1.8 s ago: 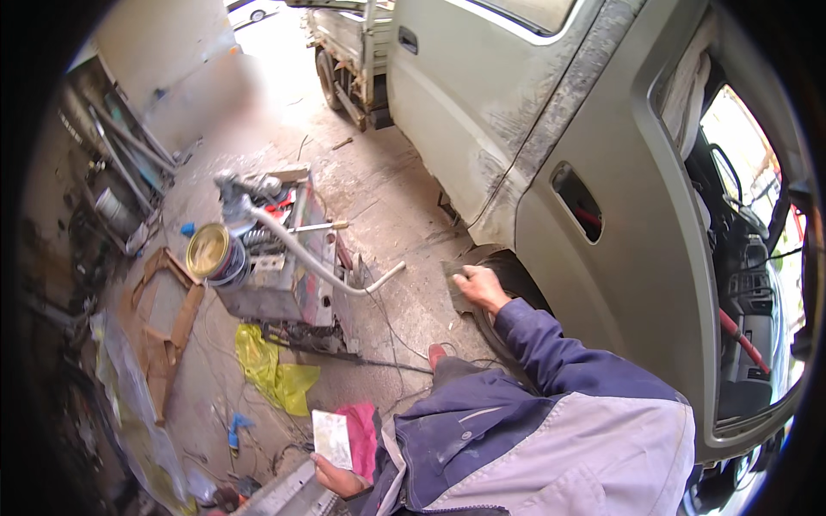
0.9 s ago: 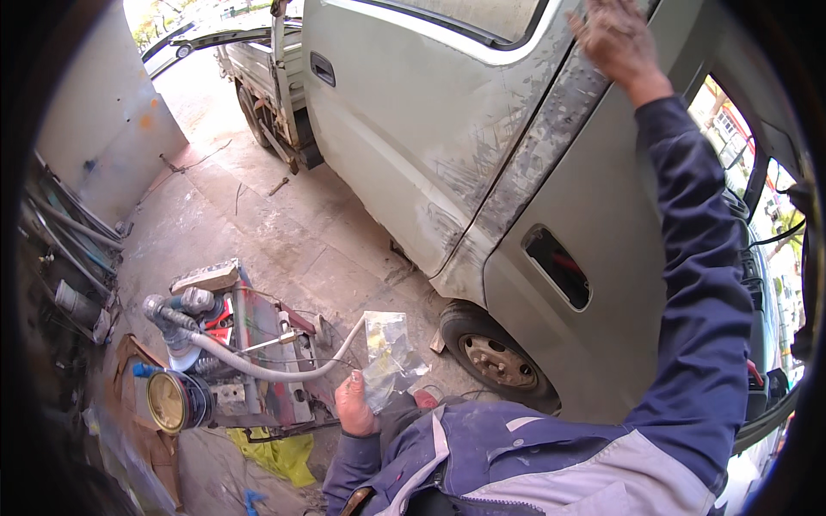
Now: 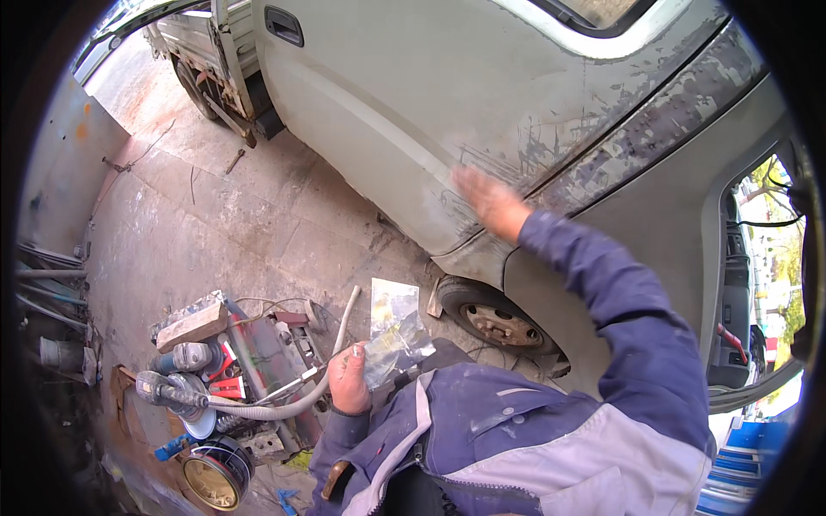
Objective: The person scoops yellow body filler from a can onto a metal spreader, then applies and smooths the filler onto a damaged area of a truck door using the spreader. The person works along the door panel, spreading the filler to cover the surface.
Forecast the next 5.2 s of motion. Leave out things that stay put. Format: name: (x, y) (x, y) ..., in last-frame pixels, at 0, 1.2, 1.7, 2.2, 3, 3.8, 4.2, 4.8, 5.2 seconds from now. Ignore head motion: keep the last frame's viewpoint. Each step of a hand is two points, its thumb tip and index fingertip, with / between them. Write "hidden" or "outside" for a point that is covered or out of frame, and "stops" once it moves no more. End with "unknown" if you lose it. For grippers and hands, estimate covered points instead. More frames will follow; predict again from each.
metal spreader: (395, 353) (374, 367) (377, 370) (384, 316) (379, 285) (385, 251) (396, 246) (397, 272) (393, 289)
metal spreader: (395, 304) (362, 322) (367, 327) (391, 272) (385, 243) (377, 218) (393, 209) (403, 228) (405, 244)
left hand: (355, 347)/(373, 345) (327, 365)/(349, 359) (334, 363)/(350, 362) (343, 301)/(363, 307) (336, 278)/(355, 282) (356, 239)/(362, 235) (364, 240)/(367, 235) (354, 259)/(373, 268) (350, 271)/(368, 283)
right hand: (482, 202)/(457, 178) (494, 320)/(492, 316) (472, 314)/(461, 305) (619, 43)/outside (586, 58)/(558, 18) unknown

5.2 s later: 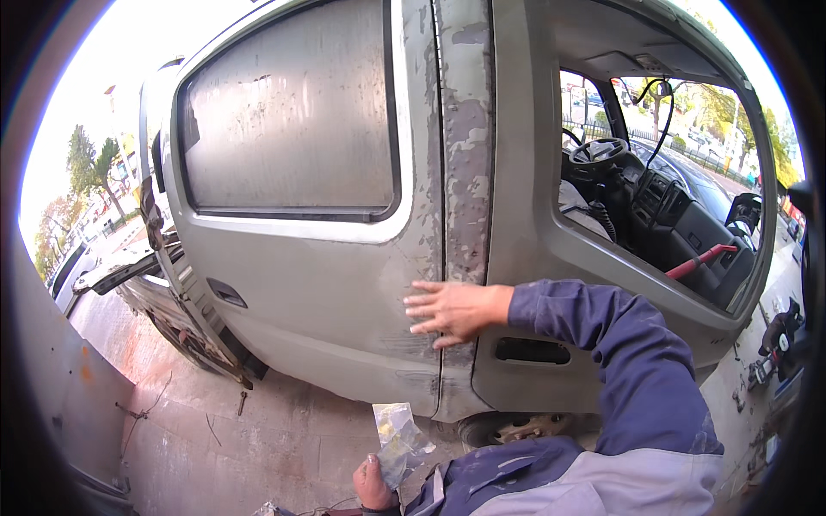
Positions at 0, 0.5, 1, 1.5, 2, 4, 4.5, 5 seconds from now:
metal spreader: (403, 454) (397, 475) (392, 479) outside outside hidden outside hidden
metal spreader: (394, 422) (386, 439) (371, 445) (344, 469) (352, 488) outside outside outside
left hand: (365, 456)/(383, 459) (361, 476)/(380, 477) (361, 489)/(378, 482) outside outside outside unknown
right hand: (440, 349)/(414, 331) (426, 282)/(407, 245) (382, 429)/(374, 451) (343, 461)/(333, 463) (349, 487)/(335, 486) outside outside outside

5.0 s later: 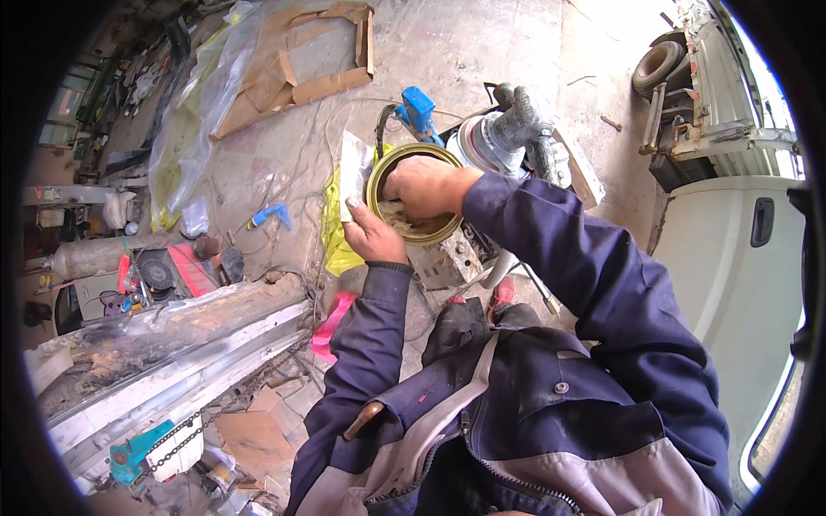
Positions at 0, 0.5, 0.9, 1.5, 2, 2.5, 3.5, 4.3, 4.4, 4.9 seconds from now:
metal spreader: (355, 174) (355, 175) (358, 174) (357, 176) (356, 177) (356, 174) (530, 283) (606, 327) (609, 327) (612, 321)
metal spreader: (401, 193) (401, 202) (401, 210) (431, 213) (426, 212) (433, 200) (596, 274) (658, 320) (659, 317) (661, 307)
left hand: (349, 198)/(354, 188) (351, 200)/(364, 195) (356, 201)/(365, 195) (356, 202)/(359, 191) (356, 202)/(355, 193) (355, 198)/(357, 186) (510, 289)/(534, 243) (595, 338)/(612, 301) (598, 339)/(614, 302) (599, 330)/(612, 295)
right hand: (409, 204)/(404, 204) (418, 212)/(415, 210) (420, 201)/(413, 200) (413, 201)/(418, 204) (415, 209)/(414, 210) (427, 188)/(423, 186) (612, 299)/(623, 285) (649, 347)/(667, 333) (649, 346)/(667, 331) (657, 331)/(667, 313)

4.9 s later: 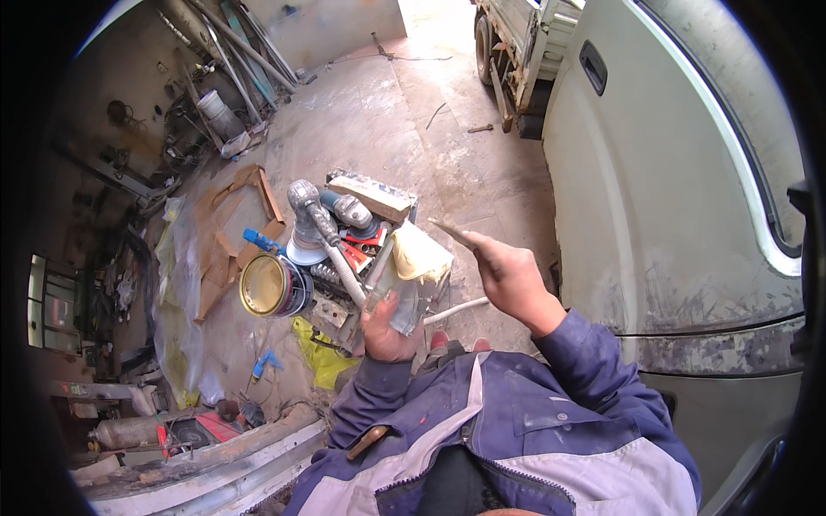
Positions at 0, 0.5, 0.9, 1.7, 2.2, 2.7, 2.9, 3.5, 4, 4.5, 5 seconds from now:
metal spreader: (409, 281) (435, 261) (403, 241) (412, 240) (424, 241) (424, 257) (396, 265) (359, 307) (329, 329) (341, 307) (396, 286)
metal spreader: (454, 235) (477, 217) (446, 244) (461, 213) (468, 207) (481, 254) (476, 266) (345, 268) (311, 294) (326, 267) (393, 243)
red hardener tube: (354, 258) (354, 258) (354, 258) (354, 258) (354, 258) (354, 258) (354, 258) (354, 258) (362, 260) (421, 254) (478, 308)
left hand: (388, 295)/(396, 263) (419, 261)/(428, 238) (383, 244)/(395, 222) (400, 240)/(414, 225) (411, 242)/(421, 225) (403, 253)/(424, 231) (378, 268)/(395, 245) (339, 308)/(356, 290) (310, 334)/(323, 315) (316, 308)/(334, 291) (373, 282)/(394, 268)
right hand: (477, 255)/(469, 234) (494, 246)/(486, 220) (484, 261)/(471, 235) (477, 239)/(470, 214) (479, 234)/(476, 209) (484, 240)/(468, 244) (475, 257)/(462, 260) (378, 258)/(367, 268) (368, 269)/(371, 260) (432, 273)/(428, 263) (478, 287)/(476, 290)

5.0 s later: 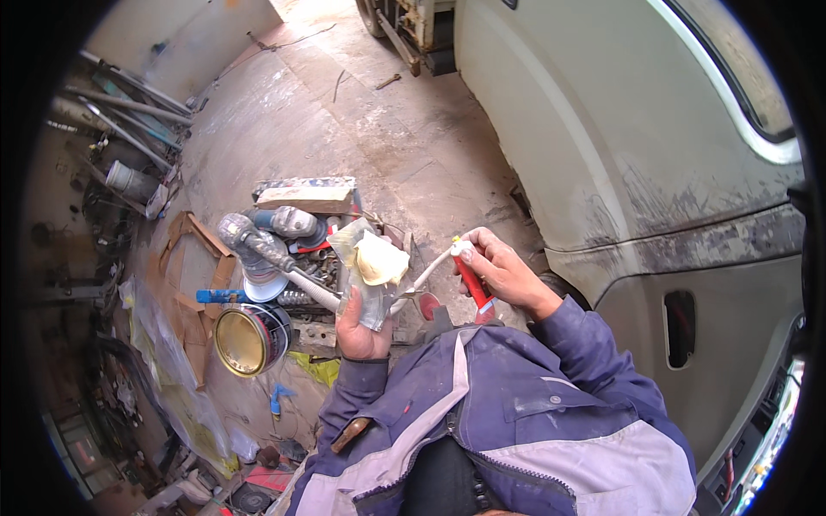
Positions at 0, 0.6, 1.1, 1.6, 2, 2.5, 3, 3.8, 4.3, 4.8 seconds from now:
metal spreader: (373, 285) (445, 288) (476, 277) (468, 276) (465, 276) (474, 282) (474, 282) (478, 282) (476, 282) (400, 307)
metal spreader: (351, 241) (433, 247) (469, 228) (465, 228) (462, 229) (476, 234) (472, 235) (477, 234) (473, 234) (373, 263)
red hardener tube: (471, 277) (536, 295) (550, 294) (526, 289) (527, 285) (524, 284) (531, 291) (518, 273) (514, 276) (458, 241)
left hand: (348, 292)/(363, 266) (425, 288)/(434, 270) (461, 272)/(468, 255) (458, 272)/(468, 259) (452, 269)/(465, 260) (467, 279)/(478, 265) (467, 279)/(478, 262) (469, 278)/(482, 267) (466, 276)/(478, 264) (380, 312)/(390, 286)
right hand: (460, 253)/(457, 254) (529, 304)/(527, 289) (545, 298)/(541, 293) (519, 289)/(514, 291) (520, 279)/(515, 283) (527, 262)/(518, 287) (508, 296)/(522, 290) (514, 276)/(520, 272) (511, 276)/(521, 275) (453, 246)/(457, 229)

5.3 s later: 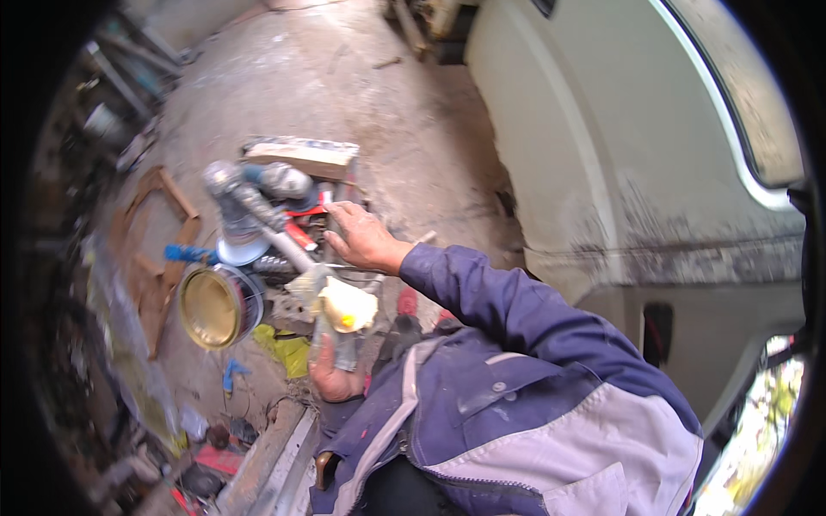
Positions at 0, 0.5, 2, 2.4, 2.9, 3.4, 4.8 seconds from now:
metal spreader: (342, 328) (385, 295) (502, 255) (511, 245) (518, 240) (502, 234) (482, 224)
metal spreader: (310, 285) (376, 243) (587, 264) (560, 265) (576, 243) (580, 251) (500, 242)
left hand: (321, 336)/(329, 309) (362, 295)/(377, 274) (483, 237)/(501, 226) (486, 224)/(515, 217) (506, 241)/(503, 217) (464, 234)/(485, 219) (464, 246)/(458, 210)
right hand: (333, 239)/(333, 207) (576, 197)/(573, 171) (594, 272)/(592, 256) (548, 295)/(551, 275) (568, 272)/(582, 248) (587, 275)/(591, 251) (519, 263)/(516, 237)

